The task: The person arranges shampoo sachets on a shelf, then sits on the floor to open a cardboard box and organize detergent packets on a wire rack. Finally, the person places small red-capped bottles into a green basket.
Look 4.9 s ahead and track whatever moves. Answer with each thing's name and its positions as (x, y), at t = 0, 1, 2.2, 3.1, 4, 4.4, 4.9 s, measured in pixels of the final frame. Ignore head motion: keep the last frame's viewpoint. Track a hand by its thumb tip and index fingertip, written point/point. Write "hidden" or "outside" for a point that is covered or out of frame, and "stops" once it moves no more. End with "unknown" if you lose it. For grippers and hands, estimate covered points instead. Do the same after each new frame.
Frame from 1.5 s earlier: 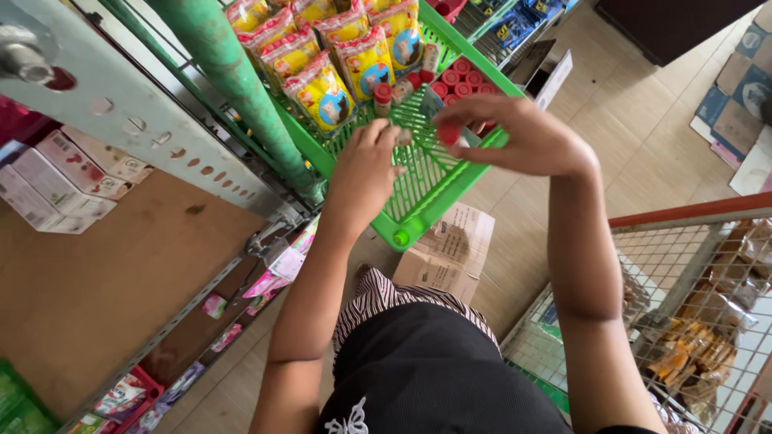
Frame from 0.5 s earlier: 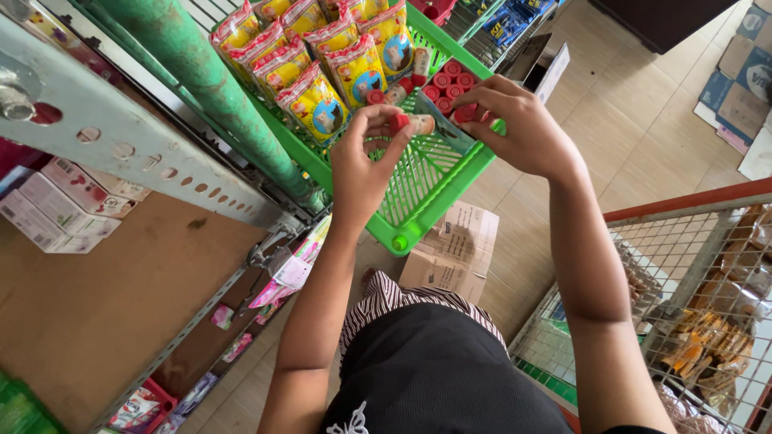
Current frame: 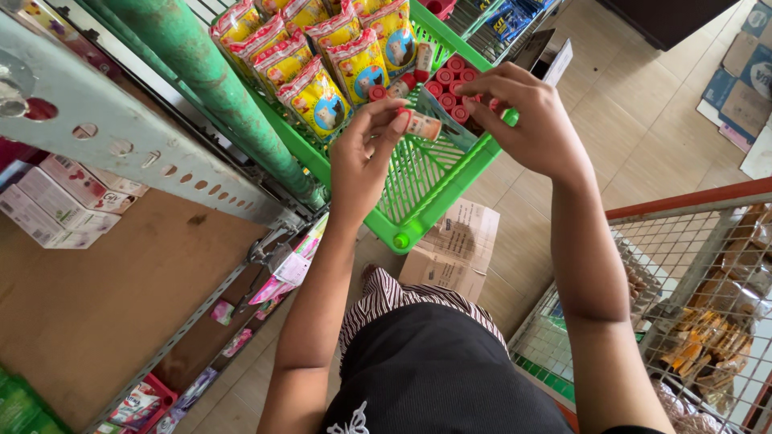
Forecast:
small box of red-capped bottles: (456, 94) (456, 94) (456, 94) (456, 94) (456, 94) (456, 94) (434, 115)
small red-capped bottle: (420, 124) (482, 112) hidden hidden (471, 122) (471, 122) hidden
small red-capped bottle: (423, 61) (423, 61) (420, 41) (496, 97) (510, 97) (512, 85) (488, 72)
small red-capped bottle: (401, 88) (401, 88) (401, 88) (401, 88) (404, 82) (399, 83) (367, 96)
small red-capped bottle: (378, 95) (378, 95) hidden (424, 118) hidden hidden (353, 142)
left hand: (401, 121)/(401, 105) (379, 112)/(397, 100) (383, 108)/(372, 91) (424, 132)/(417, 102) (399, 99)/(395, 85) (390, 90)/(382, 87) (379, 117)/(363, 113)
right hand: (467, 108)/(460, 88) (475, 114)/(489, 88) (428, 40)/(435, 25) (492, 116)/(494, 65) (476, 103)/(484, 88) (474, 91)/(486, 75) (415, 106)/(426, 107)

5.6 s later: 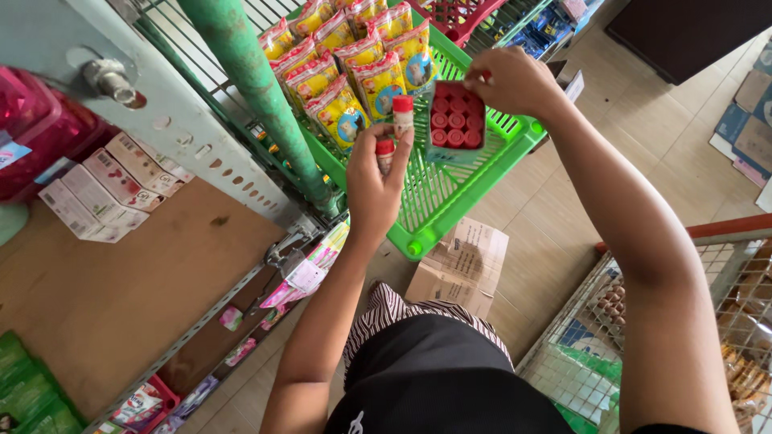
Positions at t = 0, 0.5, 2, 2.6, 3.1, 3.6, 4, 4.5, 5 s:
small box of red-capped bottles: (456, 121) (459, 127) (459, 91) stops
small red-capped bottle: (484, 78) hidden (480, 118) (507, 132) (486, 123) (429, 104) (425, 106) (419, 109) (413, 112)
small red-capped bottle: (403, 116) (406, 113) (415, 113) (436, 118) (415, 112) (403, 108) (399, 110) (416, 116) (428, 124)
small red-capped bottle: (385, 154) (387, 153) (395, 149) (410, 151) (393, 149) (383, 149) (381, 151) (391, 151) (369, 145)
left hand: (409, 138)/(395, 135) (410, 134)/(398, 131) (419, 137)/(408, 130) (437, 140)/(424, 132) (414, 133)/(406, 127) (402, 132)/(396, 124) (399, 134)/(394, 124) (415, 138)/(407, 127) (379, 128)/(386, 114)
right hand: (469, 87)/(474, 82) (466, 174)/(460, 84) (457, 102)/(453, 86) (517, 122)/(499, 94) (500, 124)/(488, 105) (442, 116)/(439, 91) (410, 126)/(404, 112) (428, 97)/(424, 86) (424, 136)/(416, 110)

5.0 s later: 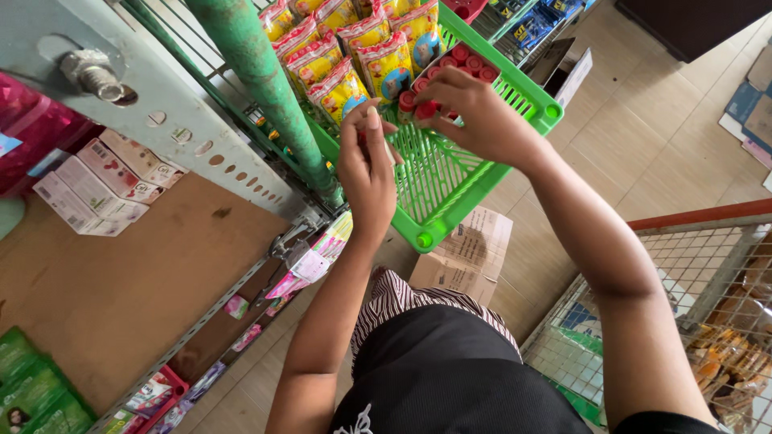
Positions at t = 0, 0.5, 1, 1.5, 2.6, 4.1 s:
green plastic basket: (401, 118) (401, 118) (401, 118) (401, 118) (403, 116) (321, 20)
small red-capped bottle: (363, 137) (384, 147) (402, 156) (443, 123) (434, 133) (434, 133)
left hand: (373, 119)/(380, 104) (365, 123)/(371, 94) (380, 127)/(328, 90) (380, 121)/(364, 81) (458, 237)/(457, 194) (391, 144)/(380, 94)
right hand: (421, 127)/(412, 100) (421, 118)/(416, 91) (400, 138)/(397, 122) (439, 137)/(435, 115) (508, 173)/(518, 157) (408, 75)/(414, 73)

